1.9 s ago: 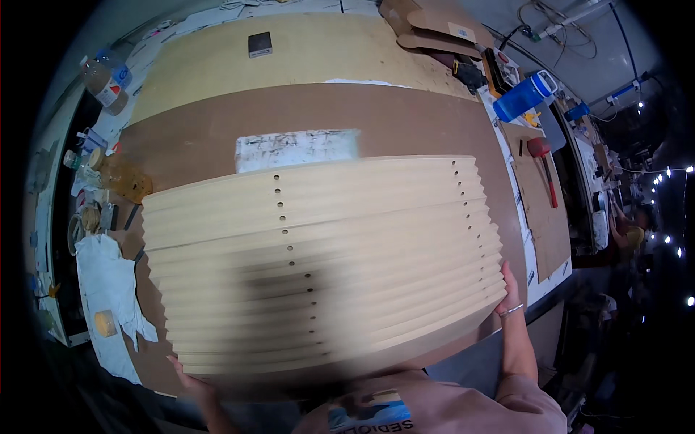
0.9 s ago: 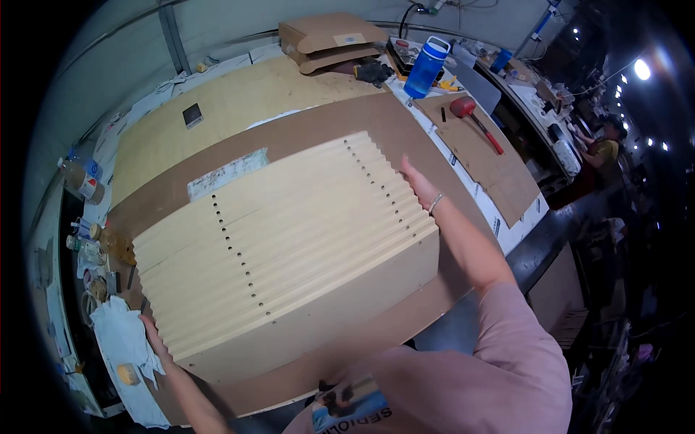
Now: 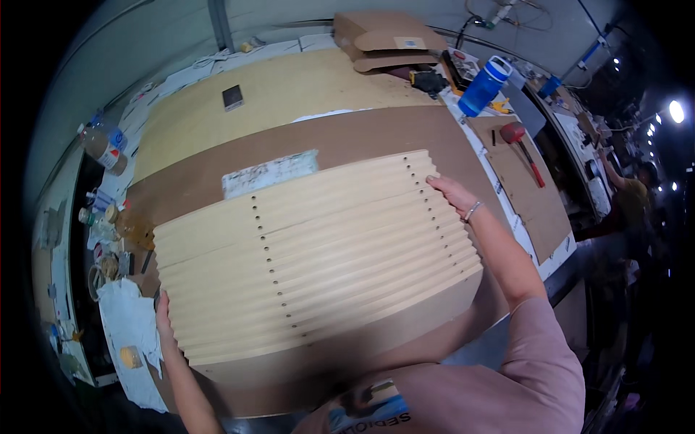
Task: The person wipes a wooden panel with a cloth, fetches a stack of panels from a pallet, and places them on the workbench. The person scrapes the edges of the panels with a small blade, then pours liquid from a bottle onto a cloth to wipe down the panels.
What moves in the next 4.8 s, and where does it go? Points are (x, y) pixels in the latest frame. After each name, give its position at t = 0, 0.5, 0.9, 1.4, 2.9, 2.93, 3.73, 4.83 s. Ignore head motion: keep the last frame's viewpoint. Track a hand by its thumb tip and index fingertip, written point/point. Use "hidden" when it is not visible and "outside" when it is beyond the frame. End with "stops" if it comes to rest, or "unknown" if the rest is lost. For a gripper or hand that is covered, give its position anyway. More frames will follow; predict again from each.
stack of light wooden panels: (315, 266) (315, 259) (319, 242) stops
left hand: (165, 292)/(177, 284) (161, 289)/(175, 282) (179, 241)/(181, 232) (170, 232)/(164, 217) (356, 422)/(352, 394) (357, 422)/(352, 394) (305, 380)/(323, 344) (190, 354)/(196, 341)
right hand: (428, 178)/(418, 181) (424, 164)/(413, 172) (406, 152)/(400, 164) (414, 151)/(414, 153) (361, 402)/(375, 405) (362, 401)/(375, 405) (331, 433)/(305, 422) (464, 264)/(465, 248)

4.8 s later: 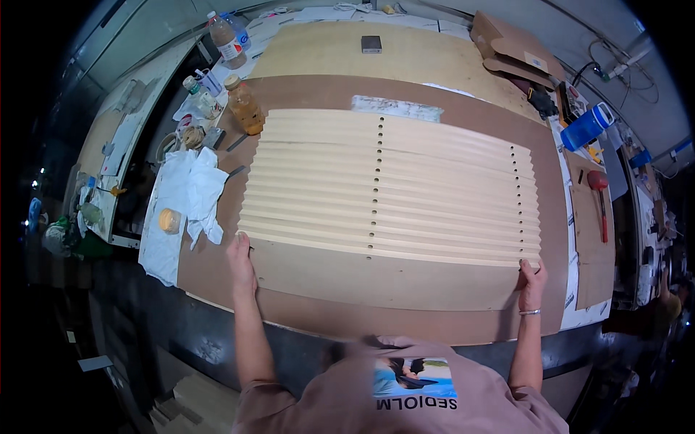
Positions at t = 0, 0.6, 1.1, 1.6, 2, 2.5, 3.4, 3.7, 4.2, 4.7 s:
small metal blade: (236, 171) (236, 171) (236, 171) (241, 170) (227, 162) (280, 247) (299, 254) (281, 252) hidden hidden
left hand: (242, 232)/(253, 225) (259, 240)/(248, 226) (228, 185)/(228, 182) (233, 173)/(235, 170) (229, 174)/(225, 170) (284, 262)/(280, 255) (278, 263)/(280, 264) (283, 262)/(279, 260) (356, 280)/(354, 287) (312, 285)/(313, 286)
right hand: (524, 260)/(528, 249) (532, 253)/(530, 250) (536, 253)/(531, 253) (535, 256)/(533, 258) (534, 253)/(528, 257) stops

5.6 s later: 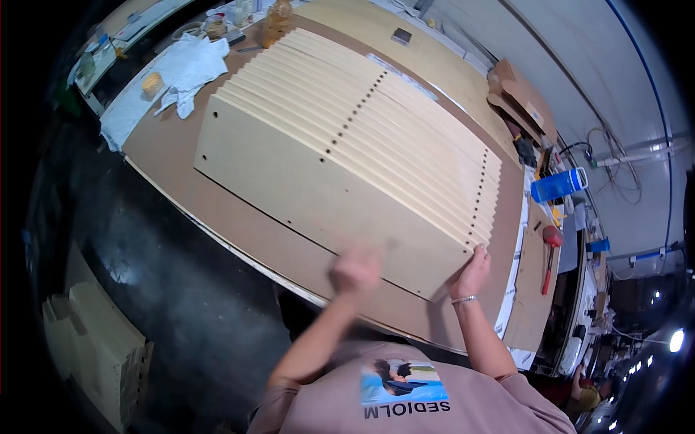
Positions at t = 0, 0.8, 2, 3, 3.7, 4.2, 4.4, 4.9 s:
small metal blade: (388, 245) (447, 269) (449, 220) (388, 199) (236, 99) (236, 109) (233, 115) (185, 114)
left hand: (363, 248)/(362, 250) (434, 271)/(439, 271) (430, 226)/(437, 221) (373, 205)/(372, 200) (225, 110)/(230, 103) (227, 107)/(230, 103) (222, 108)/(225, 104) (181, 121)/(185, 119)
right hand: (486, 247)/(477, 248) (506, 309)/(503, 307) (430, 266)/(460, 244) (429, 266)/(455, 246) (443, 265)/(472, 256) (412, 216)/(427, 193) stops

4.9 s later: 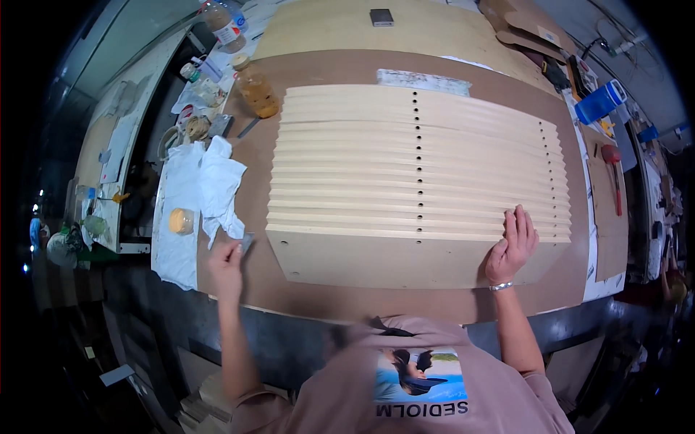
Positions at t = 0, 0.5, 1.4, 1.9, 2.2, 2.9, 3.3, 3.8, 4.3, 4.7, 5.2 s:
small metal blade: (247, 243) (268, 267) stops
crumpled white cloth: (221, 187) (218, 186) (313, 246) (280, 263) (231, 216) (228, 170) (219, 176) (221, 183) (221, 181) (213, 179) (214, 184)
bottle of amber liquid: (256, 90) (256, 90) (256, 90) (256, 90) (256, 90) (237, 103) (245, 130) (242, 123) (250, 120) (246, 101) (277, 85)
left hand: (247, 248)/(248, 243) (217, 196)/(204, 193) (291, 247)/(288, 221) (264, 246)/(273, 216) (218, 206)/(230, 188) (227, 165)/(233, 154) (208, 169)/(221, 158) (208, 174)/(223, 164) (208, 176)/(222, 166) (202, 178)/(217, 166) (202, 182)/(219, 172)
right hand: (506, 238)/(512, 211) (506, 238)/(512, 210) (486, 235)/(497, 203) (302, 195)/(301, 199) (257, 119)/(268, 104) (246, 117)/(243, 89) (253, 137)/(237, 126) (250, 126)/(240, 120) (258, 125)/(247, 119) (258, 118)/(254, 95) (274, 97)/(295, 67)

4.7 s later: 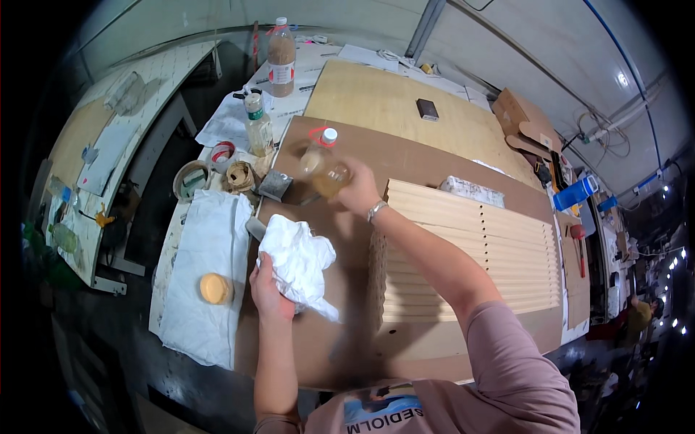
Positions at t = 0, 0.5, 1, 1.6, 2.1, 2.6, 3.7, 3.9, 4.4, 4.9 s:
crumpled white cloth: (296, 260) (304, 270) (418, 269) (467, 281) (505, 276) (523, 231) (463, 215) (459, 223) (476, 225) (467, 226)
bottle of amber liquid: (327, 174) (354, 164) (360, 159) stops
left hand: (266, 251)/(279, 239) (274, 260)/(288, 248) (446, 292)/(456, 269) (476, 308)/(493, 290) (505, 298)/(513, 287) (525, 244)/(530, 241) (464, 230)/(464, 225) (464, 223)/(465, 216) (483, 235)/(486, 232) (476, 233)/(476, 228)
right hand: (334, 195)/(334, 168) (347, 175)/(369, 148) (494, 262)/(504, 243) (540, 313)/(550, 297) (537, 310)/(544, 298) (537, 312)/(547, 300) (536, 314)/(548, 301) (533, 315)/(548, 301) (541, 313)/(546, 302) (540, 314)/(546, 303)

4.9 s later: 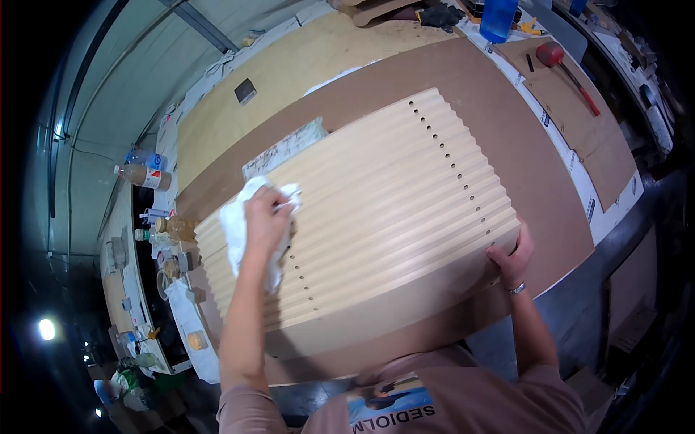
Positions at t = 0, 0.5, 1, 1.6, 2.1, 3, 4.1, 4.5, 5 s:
crumpled white cloth: (255, 222) (235, 237) (207, 251) (265, 211) (273, 203) (265, 208) (253, 215) (290, 189) (272, 187)
left hand: (285, 210)/(281, 206) (266, 225)/(262, 221) (220, 255)/(215, 252) (317, 191)/(314, 187) (318, 192)/(311, 186) (310, 188)/(301, 180) (295, 205)/(281, 193) (350, 172)/(332, 167) (314, 157)/(308, 154)

